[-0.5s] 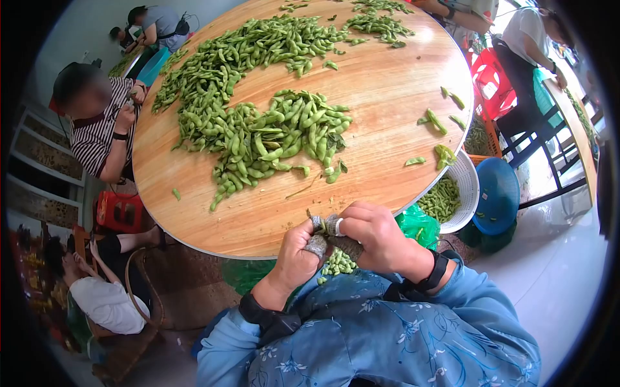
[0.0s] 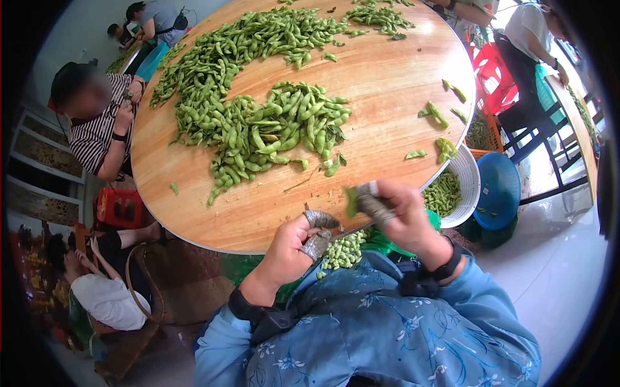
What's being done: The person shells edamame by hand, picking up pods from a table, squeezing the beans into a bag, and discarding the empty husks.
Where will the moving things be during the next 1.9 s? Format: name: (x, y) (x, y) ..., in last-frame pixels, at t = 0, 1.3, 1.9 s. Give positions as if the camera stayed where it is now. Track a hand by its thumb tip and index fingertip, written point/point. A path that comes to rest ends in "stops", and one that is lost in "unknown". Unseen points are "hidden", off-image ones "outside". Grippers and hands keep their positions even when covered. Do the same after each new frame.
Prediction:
green edamame pod: (331, 168) (334, 175) (333, 210)
left hand: (331, 233)/(338, 228) (330, 178)/(329, 178) (323, 215)/(323, 212)
right hand: (361, 202)/(359, 203) (363, 191)/(353, 180) (343, 209)/(335, 209)

